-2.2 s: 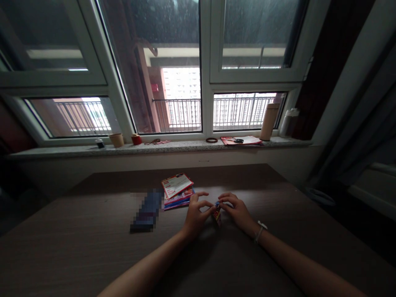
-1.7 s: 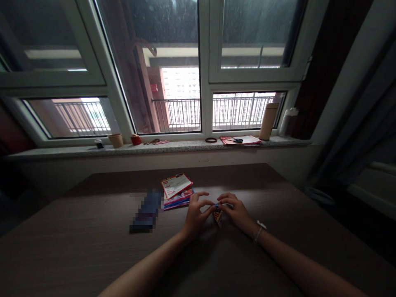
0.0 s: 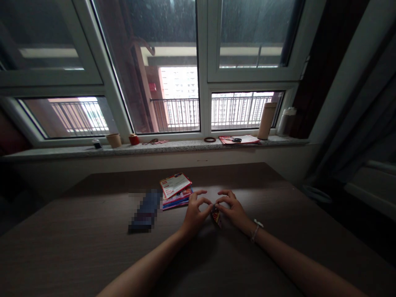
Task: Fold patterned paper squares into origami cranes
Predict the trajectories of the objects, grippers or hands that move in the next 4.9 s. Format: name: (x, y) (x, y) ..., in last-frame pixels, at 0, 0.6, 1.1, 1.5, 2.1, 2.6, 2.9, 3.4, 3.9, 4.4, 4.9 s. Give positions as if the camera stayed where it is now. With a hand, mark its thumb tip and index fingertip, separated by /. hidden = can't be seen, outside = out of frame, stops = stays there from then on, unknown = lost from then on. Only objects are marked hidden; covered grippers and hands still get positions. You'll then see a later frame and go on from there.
patterned origami crane: (215, 214) (218, 215) (216, 215) (217, 213) (216, 213) (217, 214) (218, 213) (217, 212) (217, 212) (210, 203) (214, 200)
left hand: (212, 206)/(212, 206) (212, 207)/(213, 206) (212, 206)/(213, 206) (213, 206)/(213, 205) (213, 207)/(212, 208) (212, 207)/(213, 209) (214, 207)/(215, 208) (213, 207)/(214, 209) (212, 206)/(212, 209) (206, 201)/(207, 204) (205, 200)/(207, 198)

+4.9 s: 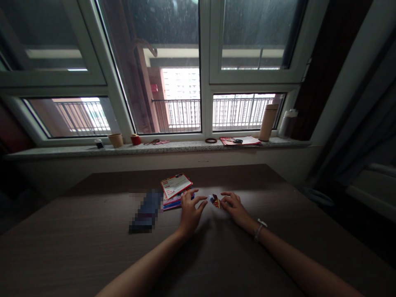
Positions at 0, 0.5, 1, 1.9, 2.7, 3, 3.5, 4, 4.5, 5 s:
patterned origami crane: (215, 201) (219, 210) (218, 211) (216, 210) (216, 207) (218, 211) (216, 206) (216, 205) (217, 210) (217, 209)
left hand: (206, 201)/(207, 199) (210, 208)/(209, 210) (213, 209)/(211, 213) (212, 208)/(211, 212) stops
right hand: (221, 202)/(221, 206) (220, 204)/(220, 211) (217, 210)/(218, 212) (216, 209)/(218, 214) (219, 205)/(219, 210) (219, 209)/(222, 214) stops

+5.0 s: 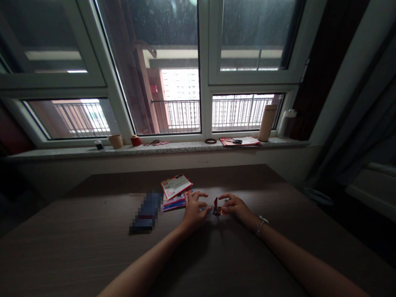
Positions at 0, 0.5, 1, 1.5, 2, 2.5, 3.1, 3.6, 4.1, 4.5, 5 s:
patterned origami crane: (217, 210) (217, 207) (217, 208) (215, 206) (216, 204) (231, 198) (243, 202) (243, 200) (246, 200) (241, 200) (246, 201)
left hand: (211, 208)/(210, 212) (211, 210)/(212, 203) (213, 215)/(212, 205) (213, 213)/(211, 204) (213, 211)/(212, 201) (227, 202)/(228, 193) (242, 208)/(241, 198) (239, 206)/(239, 196) (238, 208)/(237, 195) (227, 209)/(228, 200) (210, 217)/(212, 210)
right hand: (221, 207)/(223, 212) (221, 205)/(223, 211) (221, 205)/(219, 208) (221, 210)/(219, 204) (221, 208)/(218, 203) (236, 202)/(234, 196) (250, 205)/(248, 202) (251, 202)/(248, 198) (257, 196)/(252, 190) (247, 198)/(238, 191) (223, 213)/(213, 208)

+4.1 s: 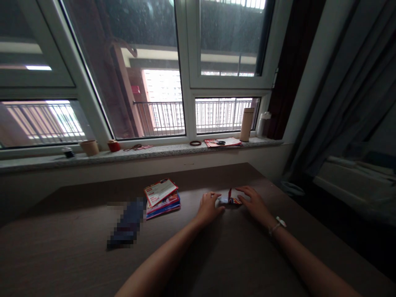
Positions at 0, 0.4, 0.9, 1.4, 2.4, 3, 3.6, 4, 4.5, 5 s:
white paper square with red patterned border: (161, 191) (161, 191) (161, 191) (161, 191) (166, 195) (166, 195) (167, 195) (170, 197) (192, 207) (200, 214)
left hand: (223, 209)/(222, 195) (212, 211)/(213, 201) (196, 221)/(198, 213) (188, 211)/(190, 203) (175, 205)/(174, 202) (171, 204)/(174, 205) (171, 205)/(174, 202) (176, 205)/(177, 204) (196, 216)/(196, 217) (195, 219)/(197, 213)
right hand: (239, 195)/(235, 189) (229, 198)/(220, 193) (208, 216)/(198, 211) (202, 213)/(196, 212) (191, 209)/(186, 207) (194, 212)/(188, 208) (201, 215)/(195, 211) (202, 214)/(196, 210) (204, 212)/(198, 210) (207, 213)/(207, 213)

